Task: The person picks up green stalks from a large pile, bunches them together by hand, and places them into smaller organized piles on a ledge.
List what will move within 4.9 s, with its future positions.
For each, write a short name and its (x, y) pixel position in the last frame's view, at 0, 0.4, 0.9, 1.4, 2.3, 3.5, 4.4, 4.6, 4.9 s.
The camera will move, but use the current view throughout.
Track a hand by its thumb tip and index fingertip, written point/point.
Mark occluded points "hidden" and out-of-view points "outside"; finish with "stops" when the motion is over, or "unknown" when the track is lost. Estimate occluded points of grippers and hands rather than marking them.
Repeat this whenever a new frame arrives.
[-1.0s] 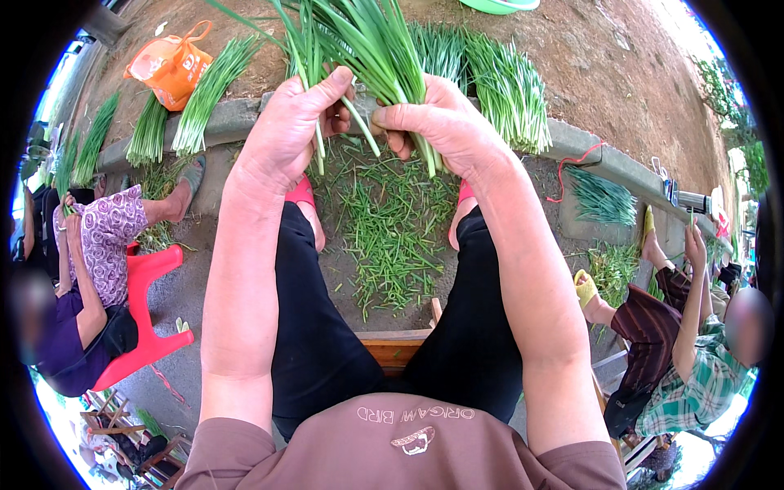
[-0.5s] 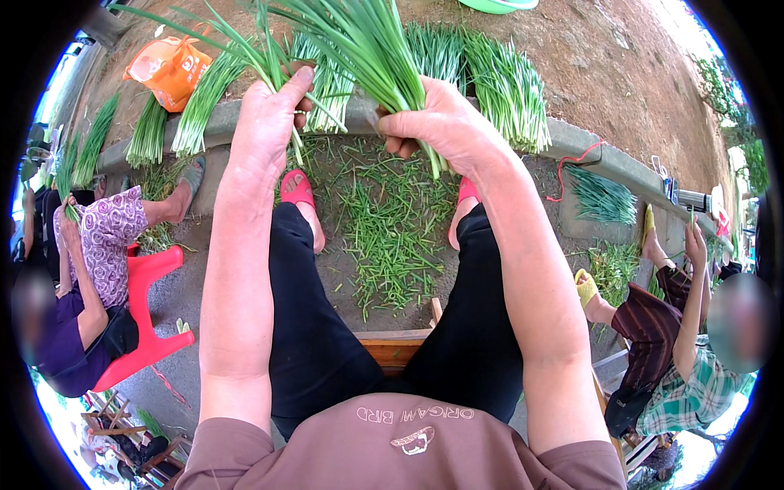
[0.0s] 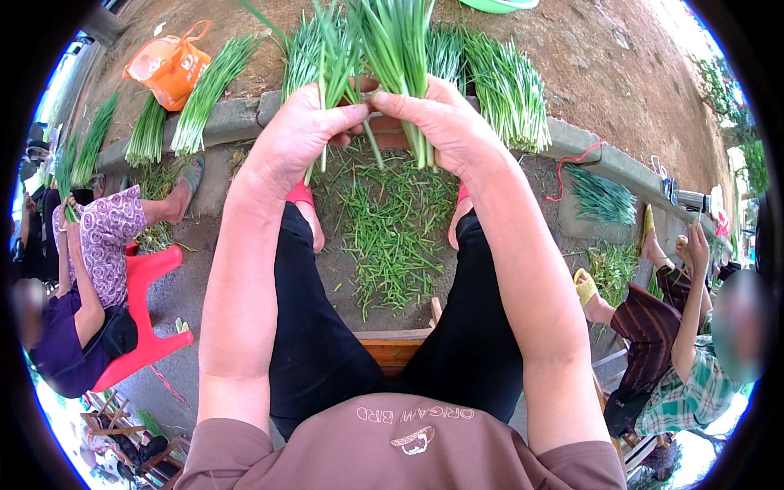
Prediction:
bunch of green stalks: (397, 51) (401, 53) (434, 44) (415, 45) (400, 50) (274, 57) (232, 70) (282, 69) (317, 58)
left hand: (369, 103)/(370, 100) (360, 77)/(364, 92) (333, 67)/(354, 60) (351, 70)/(373, 71) (363, 61)/(400, 81) (331, 52)/(326, 45) (300, 63)/(299, 67) (333, 70)/(342, 79) (343, 82)/(361, 86)
right hand: (379, 94)/(371, 88) (387, 82)/(388, 85) (406, 66)/(399, 69) (384, 85)/(381, 72) (372, 89)/(375, 75) (387, 63)/(347, 92) (317, 111)/(334, 115) (326, 116)/(340, 131) (338, 120)/(339, 126)

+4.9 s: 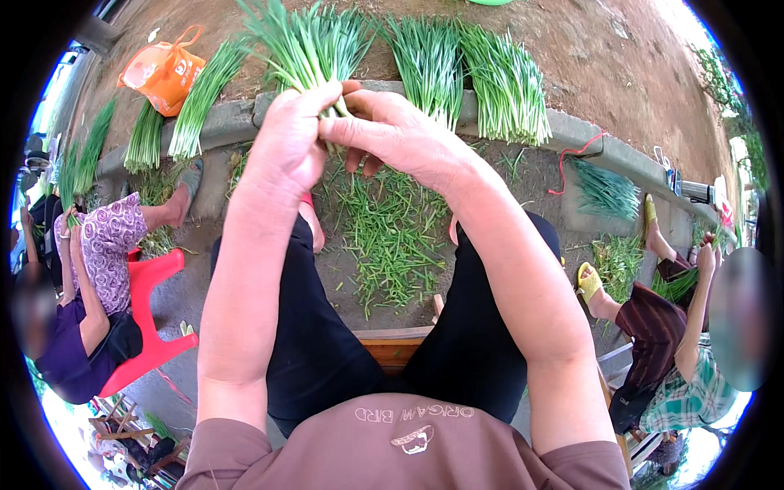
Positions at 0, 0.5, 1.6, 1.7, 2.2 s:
bunch of green stalks: (300, 59) outside (307, 63) (309, 63) (313, 59)
left hand: (331, 81)/(350, 85) outside (308, 107)/(301, 105) (304, 108)/(293, 100) (366, 77)/(358, 72)
right hand: (324, 122)/(328, 127) (370, 101)/(365, 100) (390, 143)/(378, 131) (391, 147)/(379, 134) (383, 256)/(379, 233)

